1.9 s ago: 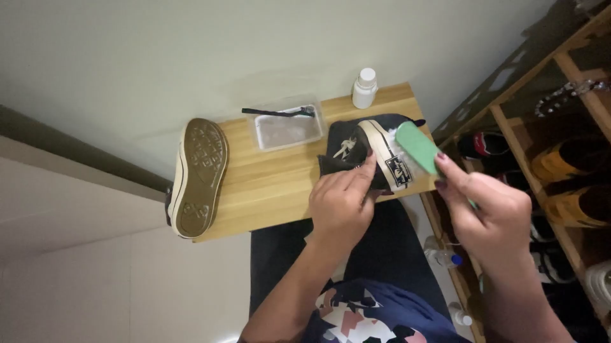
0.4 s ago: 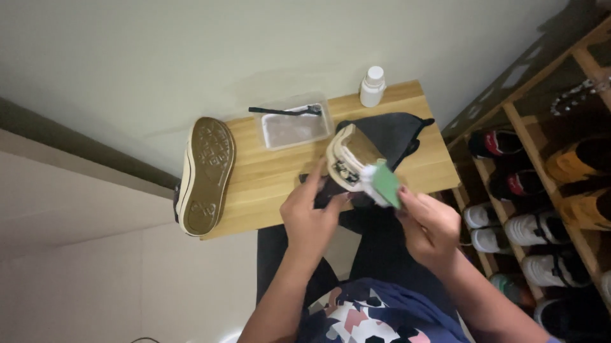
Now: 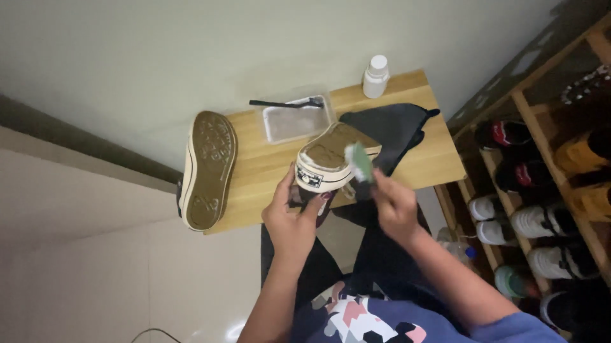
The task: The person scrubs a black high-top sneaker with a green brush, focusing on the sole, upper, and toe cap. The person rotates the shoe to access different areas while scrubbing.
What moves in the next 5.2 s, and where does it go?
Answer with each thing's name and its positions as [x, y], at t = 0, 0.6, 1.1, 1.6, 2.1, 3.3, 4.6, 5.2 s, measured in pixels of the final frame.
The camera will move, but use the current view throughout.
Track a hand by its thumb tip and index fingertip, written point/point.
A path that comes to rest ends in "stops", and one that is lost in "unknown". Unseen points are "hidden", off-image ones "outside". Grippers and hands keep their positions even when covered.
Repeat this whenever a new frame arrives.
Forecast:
black high-top sneaker: [334, 160] [351, 162] [362, 161] [362, 162] [361, 157] [368, 160] [353, 157] [353, 155]
green scrub brush: [362, 164] [393, 167] [393, 157] [393, 165] [379, 179] [393, 156] [386, 161] [387, 162]
left hand: [324, 197]/[291, 164] [356, 197]/[330, 167] [375, 193]/[357, 166] [373, 191]/[353, 165] [368, 191]/[352, 165] [380, 187]/[368, 164] [358, 180]/[342, 154] [355, 179]/[343, 153]
right hand: [371, 189]/[371, 172] [411, 194]/[407, 172] [412, 188]/[407, 165] [414, 201]/[409, 178] [406, 207]/[395, 189] [411, 183]/[404, 163] [400, 193]/[400, 169] [402, 194]/[402, 169]

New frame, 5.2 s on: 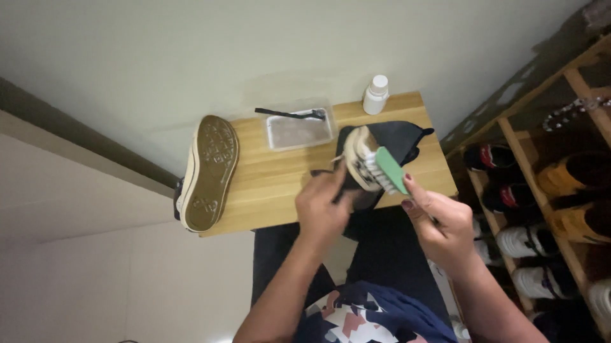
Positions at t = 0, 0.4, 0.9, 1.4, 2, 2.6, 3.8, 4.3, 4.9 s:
black high-top sneaker: [357, 164] [373, 169] [357, 161] [372, 167] [369, 166] [362, 170] [336, 177] [352, 177] [373, 160]
green scrub brush: [390, 171] [400, 166] [390, 172] [406, 167] [428, 162] [389, 175] [374, 185] [388, 181] [415, 167]
left hand: [357, 187]/[348, 161] [380, 200]/[369, 176] [359, 186]/[344, 160] [371, 197]/[370, 171] [370, 192]/[361, 165] [361, 204]/[353, 173] [318, 215]/[304, 184] [332, 210]/[331, 200] [340, 189]/[334, 187]
right hand: [403, 202]/[404, 178] [410, 195]/[410, 171] [401, 204]/[403, 180] [415, 198]/[416, 174] [446, 205]/[448, 174] [399, 205]/[396, 179] [386, 206]/[385, 192] [393, 203]/[394, 188] [420, 187]/[421, 172]

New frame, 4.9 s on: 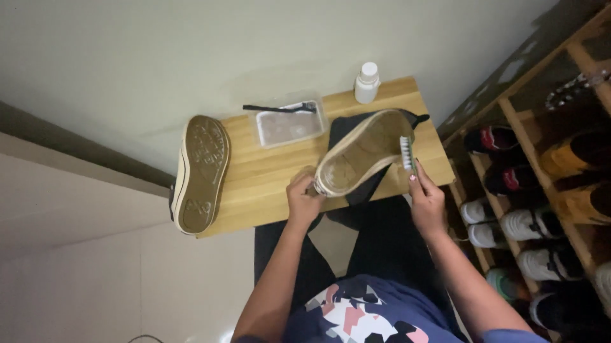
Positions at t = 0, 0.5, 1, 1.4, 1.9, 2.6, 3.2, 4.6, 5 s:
green scrub brush: [408, 156] [393, 155] [406, 143] [401, 151] [409, 143] [385, 133] [370, 150] [394, 135] [408, 147]
left hand: [332, 185]/[325, 183] [334, 182]/[327, 170] [335, 183]/[332, 171] [333, 172]/[330, 170] [333, 171]/[331, 172] [332, 177]/[329, 179] [330, 177]/[330, 179] [335, 179]/[330, 178] [334, 183]/[330, 181]
right hand: [414, 177]/[415, 161] [399, 169]/[399, 155] [414, 159]/[413, 146] [411, 173]/[407, 166] [417, 163]/[417, 154] [404, 150]/[401, 144] [385, 165]/[381, 156] [409, 155]/[407, 149] [422, 166]/[421, 156]

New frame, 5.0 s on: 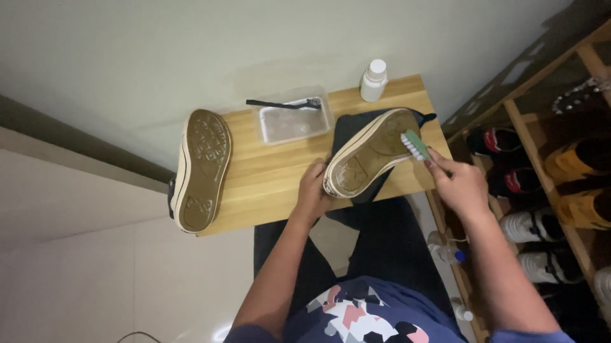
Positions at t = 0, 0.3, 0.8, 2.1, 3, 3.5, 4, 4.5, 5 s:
black high-top sneaker: [370, 152] [372, 153] [371, 154] [371, 154] [372, 153] [372, 151] [374, 149] [385, 141] [377, 152]
green scrub brush: [415, 147] [412, 158] [401, 150] [420, 143] [422, 150] [418, 152] [426, 145] [467, 146] [441, 156]
left hand: [340, 182]/[335, 179] [339, 183]/[336, 179] [339, 180]/[336, 177] [341, 179]/[336, 179] [337, 182]/[336, 174] [343, 174]/[339, 174] [344, 168]/[344, 167] [369, 153]/[382, 152] [348, 177]/[358, 176]
right hand: [430, 166]/[429, 156] [427, 175]/[426, 168] [416, 175]/[415, 171] [432, 163]/[430, 150] [433, 173]/[434, 161] [427, 172]/[425, 156] [437, 164]/[435, 149] [474, 166]/[474, 152] [448, 175]/[450, 162]

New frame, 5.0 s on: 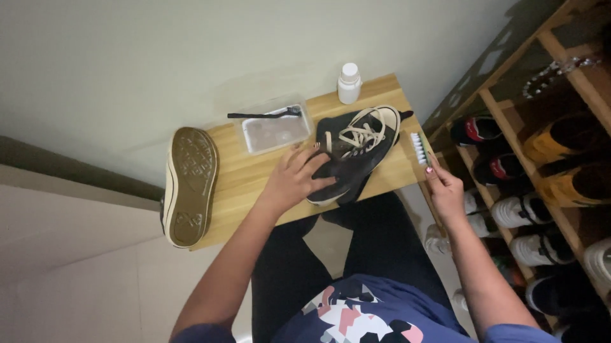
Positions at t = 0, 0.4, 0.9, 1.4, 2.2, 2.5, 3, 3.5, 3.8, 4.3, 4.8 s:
green scrub brush: [420, 151] [397, 151] [383, 127] [380, 132] [380, 155] [371, 171] [377, 176] [340, 173] [342, 170] [354, 163] [359, 169]
left hand: [328, 180]/[337, 177] [318, 194]/[291, 161] [332, 191]/[321, 178] [332, 190]/[324, 177] [331, 192]/[322, 177] [331, 193]/[311, 171] [333, 164]/[328, 161] [324, 164]/[320, 159] [325, 164]/[322, 158] [331, 174]/[318, 158] [318, 182]/[320, 164]
right hand: [428, 169]/[429, 155] [407, 166]/[407, 153] [395, 148]/[391, 136] [392, 155]/[390, 148] [392, 171]/[389, 156] [380, 187]/[375, 173] [390, 192]/[387, 176] [357, 193]/[353, 178] [357, 189]/[352, 174] [362, 183]/[359, 165] [370, 185]/[369, 184]

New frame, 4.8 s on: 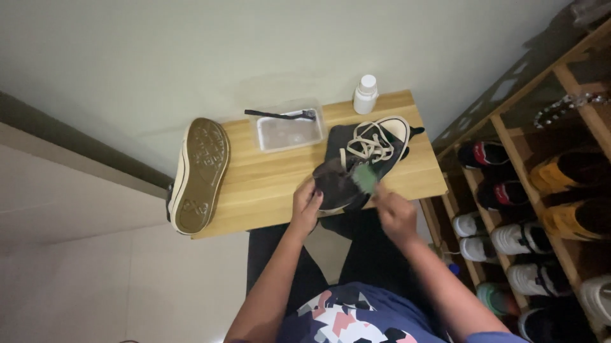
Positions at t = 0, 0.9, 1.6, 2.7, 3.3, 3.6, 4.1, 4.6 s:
green scrub brush: [366, 178] [382, 176] [364, 191] [386, 172] [383, 179] [372, 186] [390, 183] [377, 190]
left hand: [325, 185]/[329, 168] [346, 213]/[327, 171] [341, 213]/[328, 170] stops
right hand: [375, 195]/[374, 194] [391, 197]/[390, 192] [374, 207]/[372, 197] [396, 192]/[395, 190] [394, 198]/[395, 196] [387, 207]/[388, 206] [400, 200]/[399, 201] [389, 209]/[390, 211]

